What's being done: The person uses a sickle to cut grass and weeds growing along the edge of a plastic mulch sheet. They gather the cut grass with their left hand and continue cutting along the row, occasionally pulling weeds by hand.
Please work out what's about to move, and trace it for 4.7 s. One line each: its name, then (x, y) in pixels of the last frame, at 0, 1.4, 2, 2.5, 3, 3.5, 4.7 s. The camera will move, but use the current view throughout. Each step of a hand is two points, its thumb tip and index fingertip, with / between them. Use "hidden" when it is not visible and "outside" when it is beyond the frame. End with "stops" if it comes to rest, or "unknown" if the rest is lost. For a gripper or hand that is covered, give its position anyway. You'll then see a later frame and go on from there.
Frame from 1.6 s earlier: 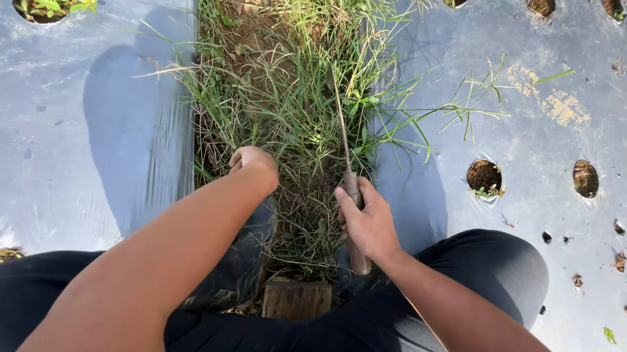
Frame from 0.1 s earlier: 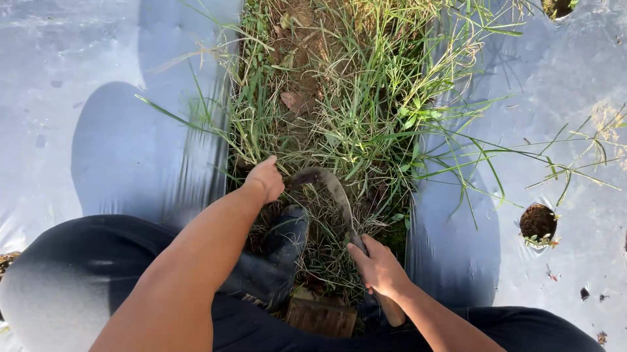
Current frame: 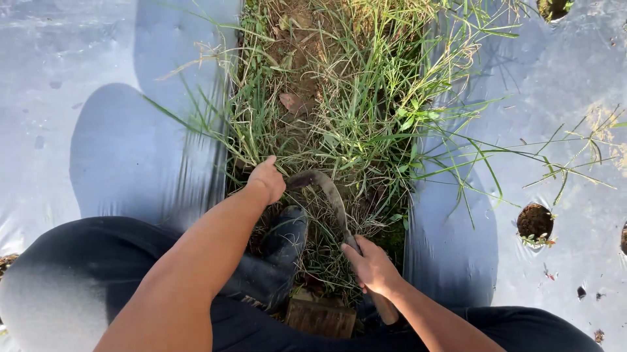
sickle with wooden handle: (344, 225) (353, 214) (339, 221) (382, 211) (370, 202) (401, 239) (364, 201)
bunch of long grass: (245, 142) (238, 136) (234, 142) (222, 130) (231, 178) (231, 192) (243, 200)
left hand: (270, 192)/(264, 196) (285, 190)/(292, 162) (281, 176)/(280, 180) (298, 126)/(299, 122) (305, 182)/(292, 194) (280, 223)/(290, 216) (298, 184)/(298, 176)
right hand: (343, 248)/(343, 252) (348, 236)/(352, 245) (338, 242)/(341, 244) (384, 232)/(389, 228) (370, 224)/(379, 215) (413, 263)/(423, 265) (367, 221)/(372, 224)

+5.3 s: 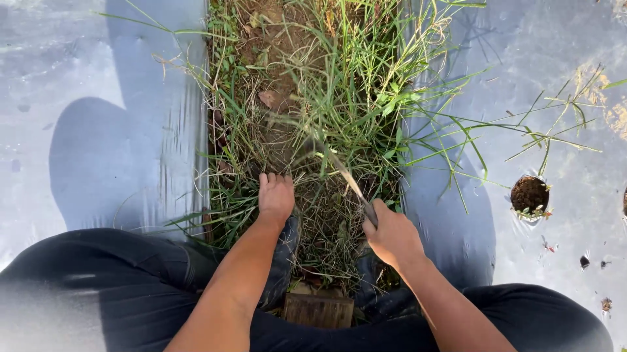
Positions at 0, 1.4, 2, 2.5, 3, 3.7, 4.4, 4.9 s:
sickle with wooden handle: (360, 196) (343, 202) (349, 196) (325, 193) (308, 219) (338, 194) (313, 220) (329, 175)
bunch of long grass: (235, 210) (230, 218) (222, 204) (214, 197) (208, 182) (195, 177) (209, 173) (192, 142)
left hand: (286, 189)/(284, 180) (277, 200)/(272, 201) (269, 193)/(264, 192) (258, 175)/(259, 167) (242, 176)/(252, 164) (232, 179)/(242, 171) (240, 186)/(241, 185) (252, 146)/(245, 136)
right hand: (371, 220)/(372, 213) (357, 222)/(358, 218) (361, 215)/(365, 202) (322, 217)/(325, 222) (308, 238)/(307, 245) (321, 220)/(319, 226) (311, 243)/(311, 247) (320, 198)/(320, 208)

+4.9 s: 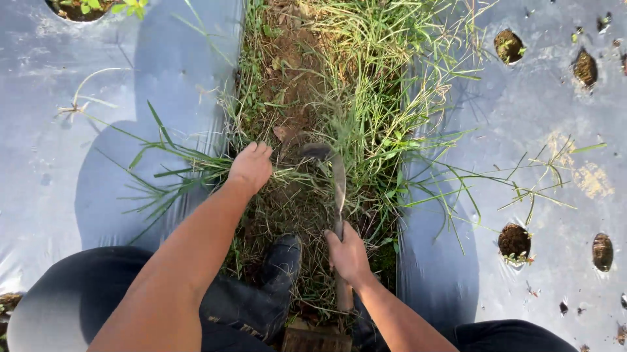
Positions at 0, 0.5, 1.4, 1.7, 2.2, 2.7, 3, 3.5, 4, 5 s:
sickle with wooden handle: (339, 210) (301, 202) (417, 236) (365, 229) (379, 233) (356, 212) (321, 213) (313, 219) (385, 246) (478, 245)
bunch of long grass: (208, 168) (217, 162) (278, 276) (267, 296) (275, 300) (232, 239) (223, 248) (228, 246) (283, 277) (375, 281)
left hand: (263, 177)/(258, 166) (257, 171)/(263, 160) (292, 226)/(282, 200) (297, 237)/(291, 244) (338, 272)/(333, 285) (266, 215)/(258, 201) (258, 211)/(252, 212) (259, 219)/(261, 224) (323, 249)/(321, 255) (359, 246)/(354, 239)
right hand: (329, 231)/(328, 241) (299, 222)/(297, 224) (428, 269)/(431, 266) (379, 244)/(377, 235) (402, 253)/(399, 239) (365, 238)/(372, 242) (328, 233)/(332, 237) (327, 237)/(330, 238) (404, 269)/(413, 270) (487, 279)/(492, 273)

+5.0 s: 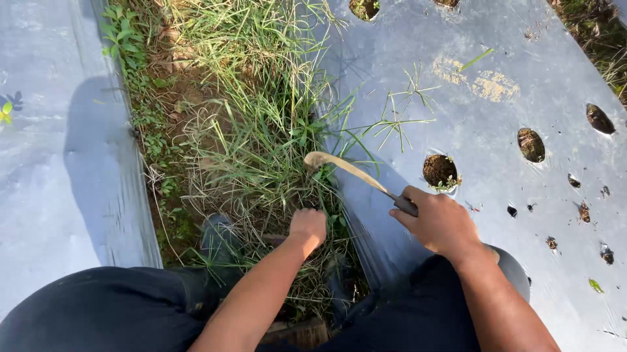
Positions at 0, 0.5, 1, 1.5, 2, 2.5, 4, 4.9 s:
sickle with wooden handle: (380, 188) (386, 155) (367, 174) (353, 183) (349, 184) (340, 189) (333, 200) (354, 178)
bunch of long grass: (274, 166) (274, 166) (274, 166) (274, 166) (275, 157) (251, 167) (237, 199) (236, 202)
left hand: (316, 234)/(311, 230) (316, 172)/(320, 167) (298, 195)/(316, 183) (289, 188)/(312, 184) (292, 179)/(308, 168) (292, 171)/(299, 161) (285, 185)/(284, 182) (279, 194)/(282, 180)
right hand: (396, 215)/(405, 207) (381, 179)/(395, 191) (358, 196)/(369, 209) (347, 202)/(363, 214) (340, 202)/(351, 211) (338, 205)/(348, 213) (335, 222)/(337, 217) (339, 205)/(344, 208)

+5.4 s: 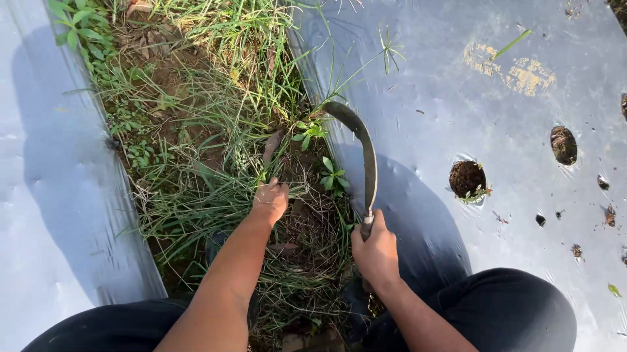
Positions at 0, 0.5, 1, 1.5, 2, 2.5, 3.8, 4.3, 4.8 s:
sickle with wooden handle: (370, 200) (357, 206) (365, 218) (427, 216) (464, 199) (459, 140) (410, 182) (394, 189) (323, 166)
bunch of long grass: (227, 198) (230, 203) (253, 259) (330, 295) (380, 250) (396, 195) (366, 191) (214, 152) (172, 181)
left hand: (280, 199)/(283, 191) (281, 214)/(287, 207) (318, 274)/(314, 263) (346, 304)/(337, 271) (397, 206)/(405, 201) (406, 138)/(408, 132) (372, 112)/(348, 114) (286, 175)/(277, 167) (237, 222)/(232, 219)
right hand: (357, 229)/(364, 227) (363, 240)/(365, 230) (376, 257)/(378, 247) (415, 258)/(423, 252) (428, 240)/(431, 237) (394, 191)/(437, 157) (378, 222)/(398, 212) (389, 215)/(396, 215) (327, 186)/(332, 176)

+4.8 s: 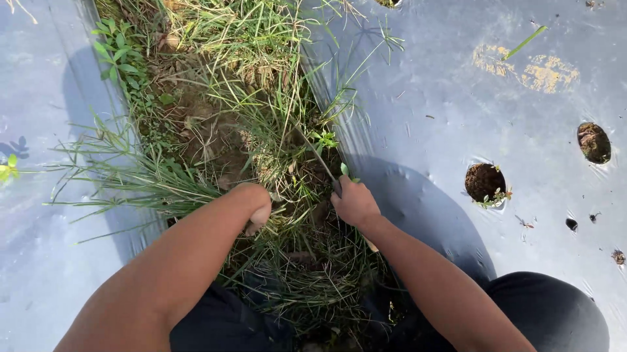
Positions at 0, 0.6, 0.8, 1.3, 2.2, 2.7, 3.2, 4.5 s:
sickle with wooden handle: (331, 176) (393, 244) (391, 231) (384, 235) (393, 225) (362, 202) (352, 189) (349, 178)
bunch of long grass: (191, 196) (207, 215) (232, 214) (262, 205) (274, 219) (269, 204) (263, 207) (248, 215)
left hand: (251, 233)/(247, 230) (264, 202)/(268, 205) (291, 188)/(288, 191) (303, 188)/(287, 183) (304, 188)/(297, 186) (311, 178)/(299, 194) (288, 190)/(288, 199) (275, 192)/(273, 190)
right hand: (335, 195)/(340, 185) (400, 272)/(414, 278) (395, 255)/(409, 257) (390, 259)/(402, 259) (399, 252)/(403, 254) (368, 218)/(371, 213) (352, 209)/(355, 212) (346, 200)/(348, 203)

